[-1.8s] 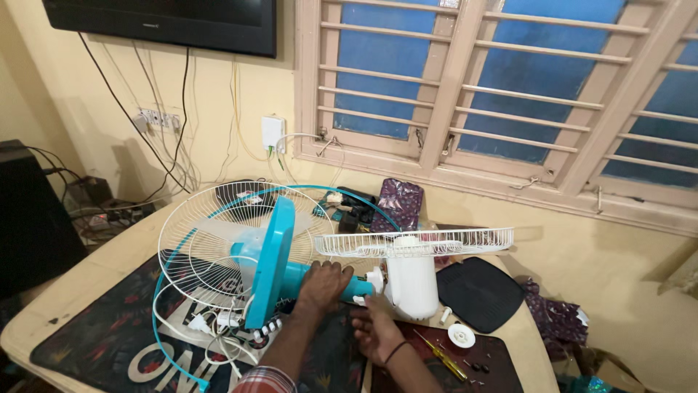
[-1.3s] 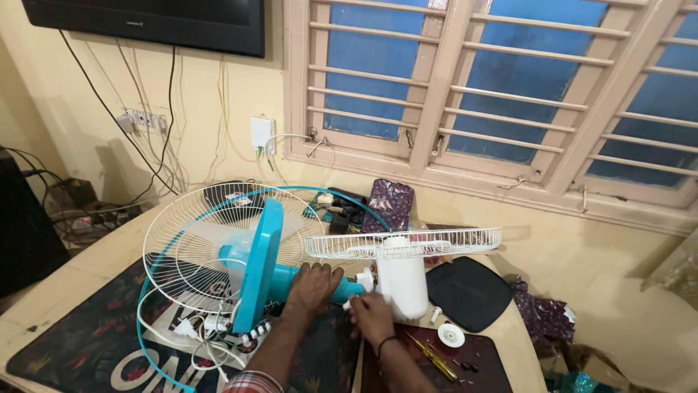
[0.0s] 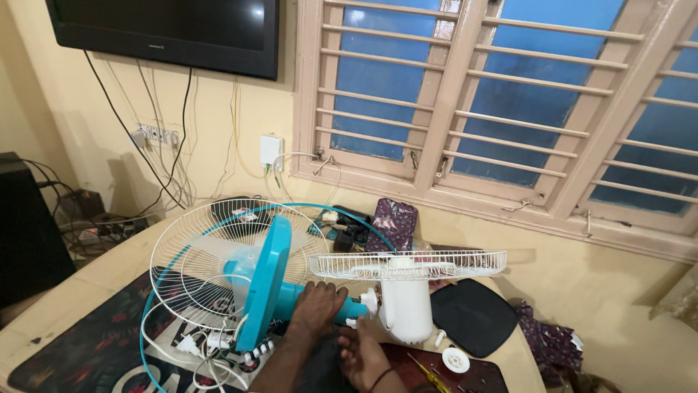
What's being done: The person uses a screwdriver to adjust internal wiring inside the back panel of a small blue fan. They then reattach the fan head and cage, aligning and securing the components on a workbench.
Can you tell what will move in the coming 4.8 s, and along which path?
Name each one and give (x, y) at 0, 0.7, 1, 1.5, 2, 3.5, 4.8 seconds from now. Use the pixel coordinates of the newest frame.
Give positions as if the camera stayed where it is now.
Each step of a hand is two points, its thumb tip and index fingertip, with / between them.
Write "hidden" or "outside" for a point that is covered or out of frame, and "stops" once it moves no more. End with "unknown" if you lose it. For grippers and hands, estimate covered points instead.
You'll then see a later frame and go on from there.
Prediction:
left hand: (328, 326)/(338, 293) (328, 328)/(339, 295) (326, 326)/(338, 295) (324, 327)/(337, 294) (351, 337)/(356, 315) (363, 336)/(340, 321) (349, 323)/(348, 335)
right hand: (361, 319)/(345, 333) (358, 331)/(361, 326) (354, 335)/(360, 322) (388, 308)/(402, 285) (385, 319)/(405, 285) stops

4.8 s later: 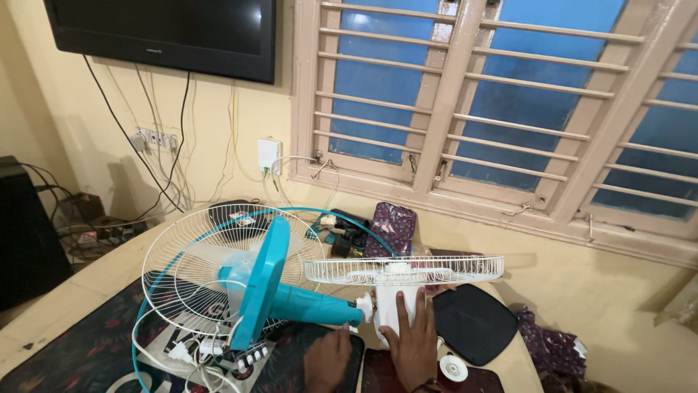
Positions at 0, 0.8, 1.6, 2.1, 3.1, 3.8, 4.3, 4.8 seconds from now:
left hand: (346, 329)/(345, 341) (356, 349)/(359, 332) (345, 332)/(334, 328) (359, 351)/(363, 336) (349, 332)/(344, 327) (355, 330)/(343, 336) (340, 318)/(354, 340) (335, 330)/(352, 342)

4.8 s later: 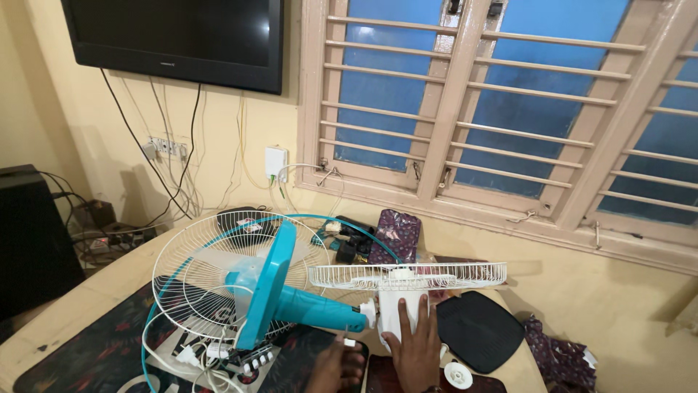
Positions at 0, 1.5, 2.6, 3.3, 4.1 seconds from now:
small white screw knob: (349, 343) (398, 388) outside stops
white fan head with rear cage: (402, 295) (402, 295) (402, 295) (405, 297) (411, 309)
left hand: (340, 337)/(357, 350) (380, 367)/(382, 367) (340, 344)/(340, 329) (339, 315)/(349, 299) (337, 306)/(343, 298)
right hand: (382, 333)/(403, 299) outside/(400, 379) (441, 323)/(481, 293) (426, 291)/(455, 260) (451, 318)/(481, 295)

